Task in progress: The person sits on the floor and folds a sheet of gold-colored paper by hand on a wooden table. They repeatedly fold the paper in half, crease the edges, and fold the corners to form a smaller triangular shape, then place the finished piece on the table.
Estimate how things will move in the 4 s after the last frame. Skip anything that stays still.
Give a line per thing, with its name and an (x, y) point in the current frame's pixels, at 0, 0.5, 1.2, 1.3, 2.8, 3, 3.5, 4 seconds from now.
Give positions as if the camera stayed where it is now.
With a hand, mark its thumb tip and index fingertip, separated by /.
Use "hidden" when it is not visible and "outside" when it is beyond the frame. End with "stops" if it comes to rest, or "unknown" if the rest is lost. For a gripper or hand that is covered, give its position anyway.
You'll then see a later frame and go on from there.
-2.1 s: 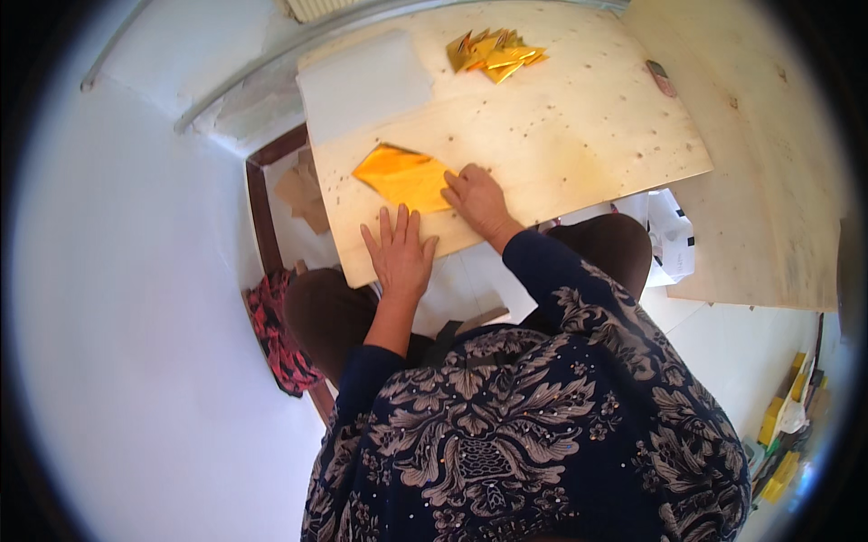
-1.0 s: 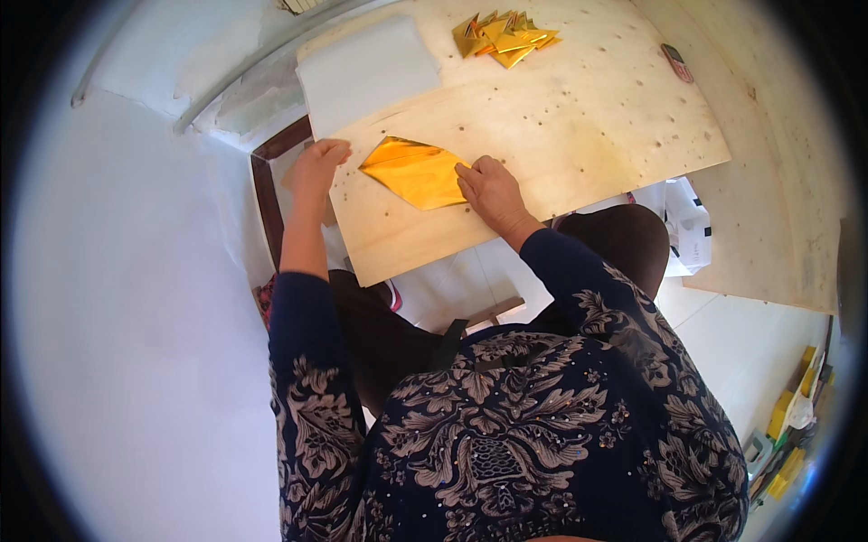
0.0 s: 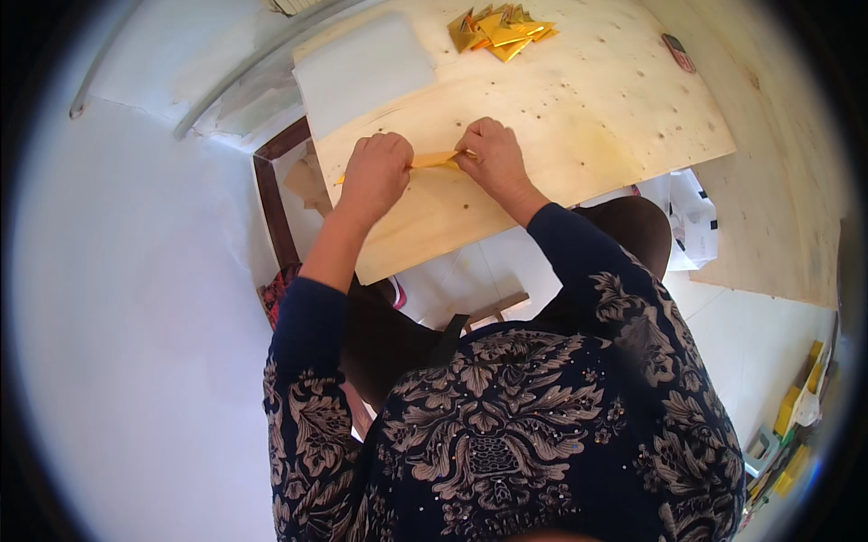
gold paper sheet folded into a diamond: (429, 161) (431, 208) (427, 211) (428, 211) (431, 217) (442, 221) (446, 226) (443, 228)
left hand: (404, 171)/(402, 163) (413, 239)/(414, 223) (435, 241)/(404, 207) (434, 242)/(402, 209) (403, 234)/(359, 212) (437, 256)/(431, 215) (428, 258)/(427, 234) (421, 255)/(426, 234)
right hand: (460, 160)/(464, 153) (461, 221)/(457, 207) (458, 223)/(451, 200) (458, 223)/(451, 199) (468, 216)/(469, 179) (470, 224)/(471, 186) (474, 230)/(476, 193) (476, 228)/(476, 193)

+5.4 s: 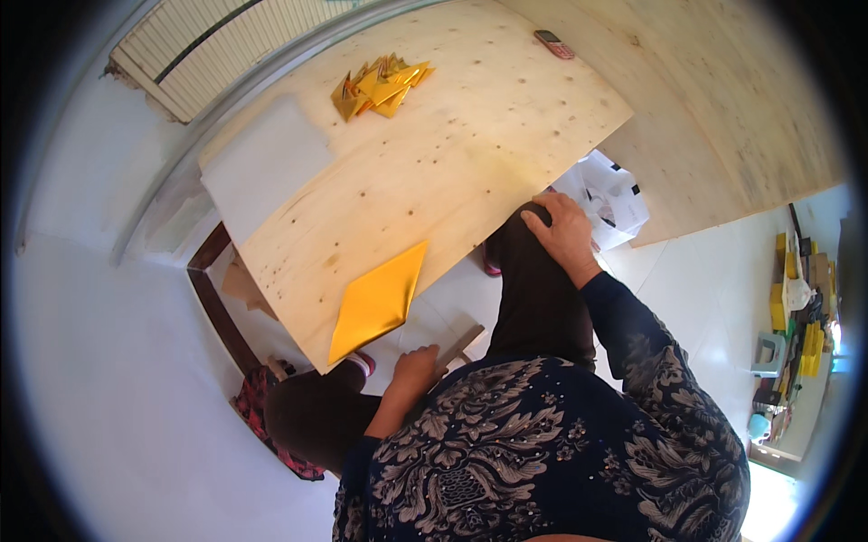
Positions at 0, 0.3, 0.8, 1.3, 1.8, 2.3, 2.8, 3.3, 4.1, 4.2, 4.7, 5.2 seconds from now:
left hand: (445, 368)/(435, 353) (444, 371)/(436, 352) (430, 370)/(420, 350) (422, 372)/(411, 370) (423, 352)/(413, 353) (386, 382)/(382, 381) (416, 362)/(407, 358) (414, 351)/(407, 351) (420, 362)/(412, 360) (419, 359)/(411, 356) (437, 346)/(428, 338) (450, 361)/(445, 356)
right hand: (527, 216)/(538, 200) (528, 216)/(539, 202) (523, 211)/(534, 201) (517, 212)/(526, 196) (545, 246)/(561, 213) (512, 350)/(508, 338) (562, 260)/(573, 235) (589, 269)/(594, 238) (593, 287)/(599, 253) (585, 288)/(590, 255) (532, 280)/(534, 251) (520, 268)/(544, 229)

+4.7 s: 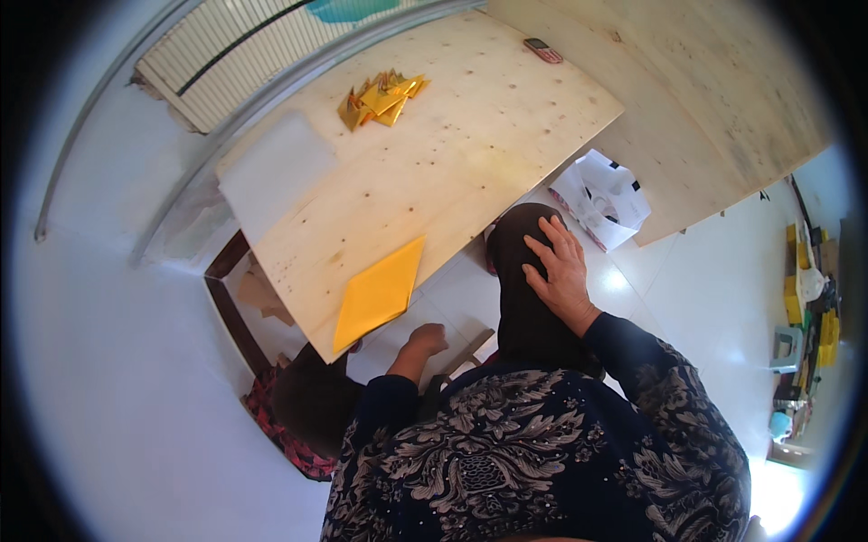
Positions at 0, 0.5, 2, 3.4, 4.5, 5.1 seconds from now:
left hand: (448, 347)/(439, 340) (458, 358)/(454, 353) (400, 278)/(372, 249) (352, 309)/(308, 296) (373, 328)/(355, 295) (377, 326)/(363, 299)
right hand: (530, 268)/(530, 240) (518, 259)/(538, 219) (404, 260)/(398, 236) (410, 273)/(405, 242) (472, 254)/(466, 232) (408, 248)/(400, 242)

